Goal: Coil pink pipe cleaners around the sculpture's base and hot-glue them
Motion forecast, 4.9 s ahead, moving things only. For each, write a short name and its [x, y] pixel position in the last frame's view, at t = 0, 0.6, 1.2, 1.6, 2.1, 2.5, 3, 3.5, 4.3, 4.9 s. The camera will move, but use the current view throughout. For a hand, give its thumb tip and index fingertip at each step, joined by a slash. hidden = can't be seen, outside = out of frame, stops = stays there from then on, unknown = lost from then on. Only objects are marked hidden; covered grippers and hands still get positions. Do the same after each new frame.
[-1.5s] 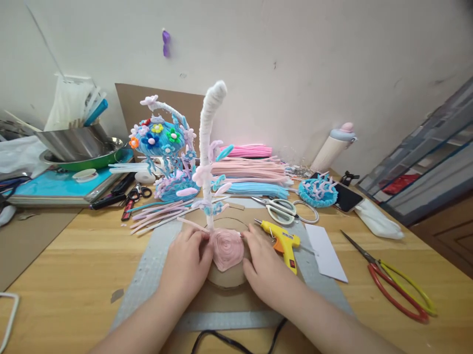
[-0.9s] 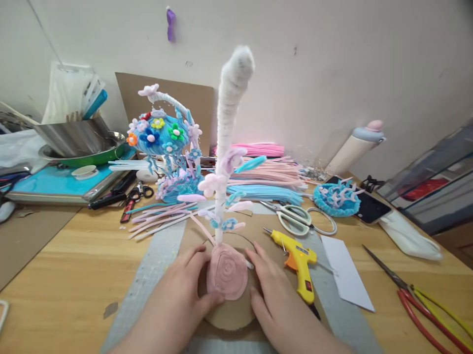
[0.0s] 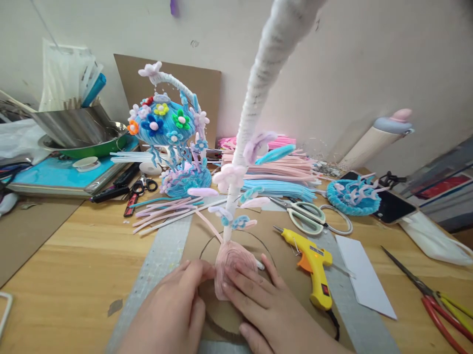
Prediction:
left hand: [196, 297]/[216, 285] [192, 317]/[218, 292] [194, 338]/[219, 302] [197, 325]/[216, 297] [210, 289]/[202, 276] [202, 291]/[197, 297] [211, 294]/[207, 274] [246, 303]/[251, 277] [249, 323]/[247, 278] outside/[259, 334]
right hand: [246, 326]/[219, 288] [247, 323]/[219, 288] [250, 326]/[218, 289] [248, 327]/[218, 290] [248, 329]/[218, 291] [247, 328]/[219, 292] [255, 323]/[232, 291] [280, 312]/[274, 310] [276, 298]/[275, 305] [248, 337]/[263, 350]

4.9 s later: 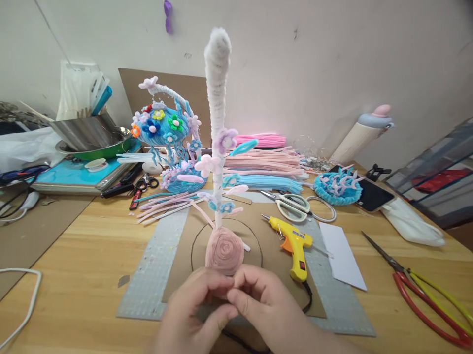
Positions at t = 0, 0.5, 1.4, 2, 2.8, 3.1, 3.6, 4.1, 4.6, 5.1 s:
yellow hot glue gun: [294, 241] [294, 241] [294, 241] [294, 241] [294, 241] [287, 233] [297, 231] [287, 239] [257, 234] [255, 231]
left hand: [234, 304]/[235, 289] [153, 238]/[154, 223] [213, 236]/[221, 234] [216, 244]/[217, 235] [215, 241]/[223, 220] [212, 243]/[223, 234] [215, 239]/[218, 236] [215, 240]/[212, 232] stops
right hand: [225, 289]/[238, 301] [242, 251]/[235, 255] [228, 244]/[216, 229] [234, 232]/[226, 231] [234, 236]/[224, 233] [281, 235]/[292, 255] [302, 242]/[299, 246] [281, 246]/[271, 252] [247, 245]/[239, 237] [246, 243]/[241, 236]

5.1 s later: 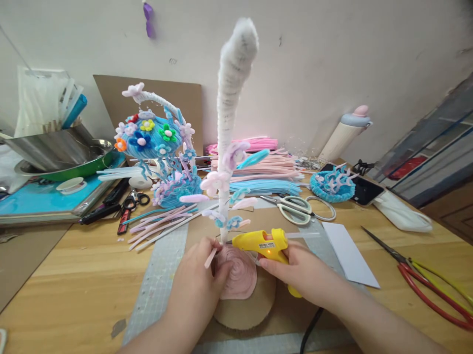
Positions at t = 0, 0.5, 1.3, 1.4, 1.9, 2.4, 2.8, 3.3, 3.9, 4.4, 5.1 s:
white flowered pipe-cleaner sculpture on round cardboard base: [224, 221] [224, 222] [223, 222] [223, 223] [223, 222] [231, 227] [236, 228] [235, 221] [236, 225] stops
yellow hot glue gun: [266, 244] [262, 244] [267, 243] [268, 244] [277, 234] [294, 241] [314, 266] [296, 255] [296, 257] [301, 264] [307, 281]
left hand: [223, 261]/[221, 252] [224, 262]/[220, 253] [226, 260]/[221, 251] [226, 260]/[221, 251] [224, 258]/[220, 249] [226, 255]/[222, 231] [229, 248]/[229, 229] [229, 250]/[229, 238] stops
right hand: [260, 260]/[252, 250] [253, 254]/[244, 246] [258, 253]/[248, 245] [258, 254]/[249, 246] [269, 239]/[267, 252] [284, 238]/[271, 238] [299, 265]/[288, 274] [284, 254]/[279, 276] [283, 259]/[285, 281] [288, 267]/[295, 291] [295, 284]/[303, 309]

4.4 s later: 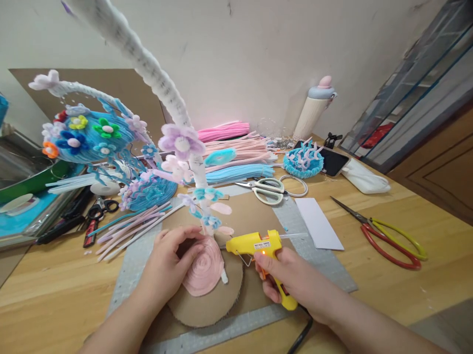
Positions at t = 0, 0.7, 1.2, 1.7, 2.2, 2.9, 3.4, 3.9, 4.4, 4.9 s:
yellow hot glue gun: [260, 247] [269, 261] [270, 265] [270, 266] [271, 268] [272, 274] [261, 295] [248, 319] [279, 270] [260, 216]
right hand: [251, 251]/[262, 272] [260, 266]/[271, 286] [262, 271]/[272, 291] [263, 271]/[270, 292] [264, 273]/[272, 296] [262, 283]/[268, 306] unknown

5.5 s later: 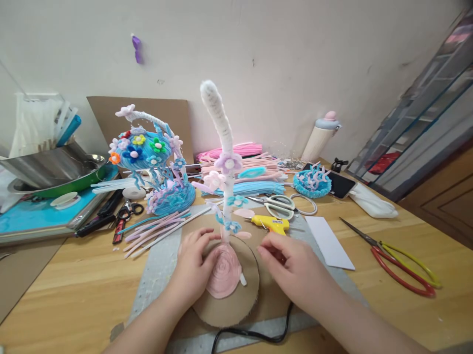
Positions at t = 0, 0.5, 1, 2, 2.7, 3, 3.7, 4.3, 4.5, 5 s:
coiled pink pipe cleaner: [223, 271] [224, 272] [224, 271] [225, 271] [226, 270] [228, 270] [235, 272] stops
left hand: [217, 249]/[222, 239] [218, 249]/[226, 244] [216, 250]/[223, 243] [214, 251]/[226, 243] [216, 248]/[220, 238] [219, 250]/[233, 248] [230, 258]/[242, 252] [233, 259]/[243, 254] [233, 260]/[242, 256] [232, 260]/[241, 260]
right hand: [260, 250]/[264, 263] [238, 250]/[234, 236] [239, 251]/[234, 253] [246, 248]/[235, 251] [251, 258]/[238, 258] [257, 263]/[247, 265] [260, 272]/[244, 273] [252, 270]/[250, 277] [250, 271]/[249, 278] [243, 283]/[248, 283]

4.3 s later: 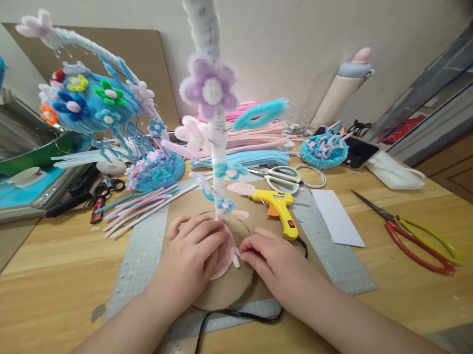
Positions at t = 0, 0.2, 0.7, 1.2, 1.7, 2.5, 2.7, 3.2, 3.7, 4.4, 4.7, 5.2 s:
left hand: [222, 241]/[234, 235] [222, 243]/[233, 237] [221, 243]/[231, 241] [221, 244]/[232, 242] [221, 244]/[233, 239] [214, 242]/[225, 232] [214, 241]/[224, 226] [214, 241]/[228, 228] [214, 241]/[225, 224] [214, 239]/[221, 223] [215, 239]/[222, 222] [205, 237]/[203, 221]
right hand: [244, 251]/[241, 259] [242, 253]/[240, 261] [234, 266]/[239, 266] [239, 261]/[239, 267] [238, 259]/[233, 237] [236, 259]/[227, 234] stops

